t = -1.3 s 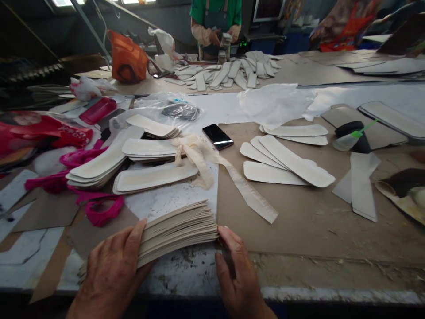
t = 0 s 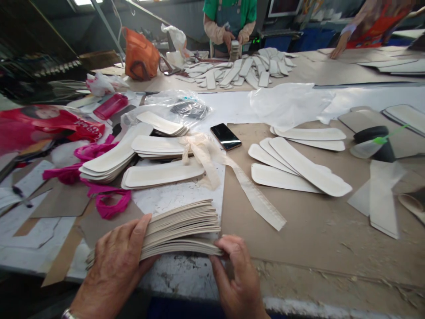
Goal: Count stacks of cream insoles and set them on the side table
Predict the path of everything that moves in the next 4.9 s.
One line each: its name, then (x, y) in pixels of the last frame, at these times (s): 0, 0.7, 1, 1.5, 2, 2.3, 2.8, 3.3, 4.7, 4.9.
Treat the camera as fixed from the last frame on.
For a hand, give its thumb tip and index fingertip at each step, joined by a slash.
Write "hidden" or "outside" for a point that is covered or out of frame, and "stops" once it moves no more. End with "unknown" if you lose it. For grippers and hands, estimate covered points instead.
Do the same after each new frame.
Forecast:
thick stack of cream insoles: (163, 233) (164, 238) (167, 237) (167, 236) (162, 244) (162, 242) (163, 242) (161, 242) (167, 238) (164, 240)
left hand: (151, 244)/(150, 217) (141, 249)/(150, 220) (148, 252)/(149, 219) unknown
right hand: (219, 256)/(216, 247) (221, 260)/(216, 257) (222, 258)/(216, 255) (221, 257)/(214, 253) (218, 274)/(211, 271) (217, 267)/(224, 263) (212, 264)/(222, 231) (216, 264)/(219, 239) (200, 263)/(215, 226) (204, 263)/(214, 229)

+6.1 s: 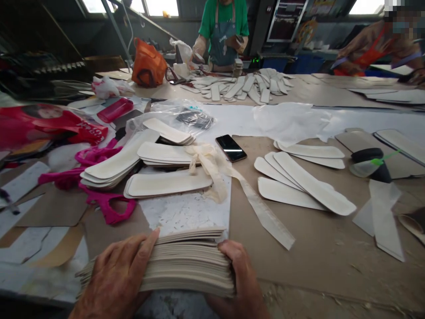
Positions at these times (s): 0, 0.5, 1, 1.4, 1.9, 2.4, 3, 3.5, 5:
thin stack of cream insoles: (176, 237) (172, 232) (164, 216) stops
left hand: (135, 271)/(157, 235) (139, 266)/(160, 231) (150, 278)/(164, 249) (144, 278)/(163, 249) (144, 277)/(162, 246) (146, 276)/(161, 247) (147, 280)/(158, 248) (148, 281)/(159, 247) (143, 283)/(158, 248)
right hand: (214, 281)/(219, 250) (209, 279)/(218, 243) (206, 290)/(213, 254) outside/(247, 286) outside/(243, 310) outside/(242, 315) outside/(238, 314) outside/(241, 315) (234, 315)/(235, 280)

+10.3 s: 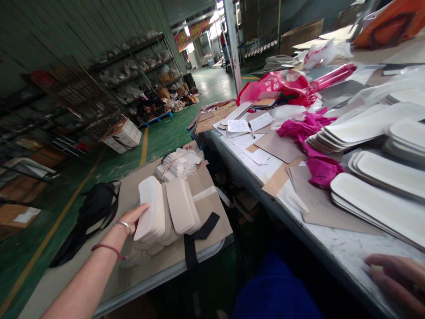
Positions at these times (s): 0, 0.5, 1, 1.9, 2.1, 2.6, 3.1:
thin stack of cream insoles: (382, 208) (382, 208) (382, 208) outside outside (402, 259) (377, 252)
small stack of cream insoles: (393, 177) (393, 177) (393, 177) (407, 194) (400, 191) (388, 197) (374, 236)
left hand: (151, 206)/(152, 208) (132, 207)/(131, 211) (261, 196)/(253, 201) (402, 252)/(394, 201) (401, 253)/(396, 202) (395, 270)/(390, 226) (389, 250)/(408, 232)

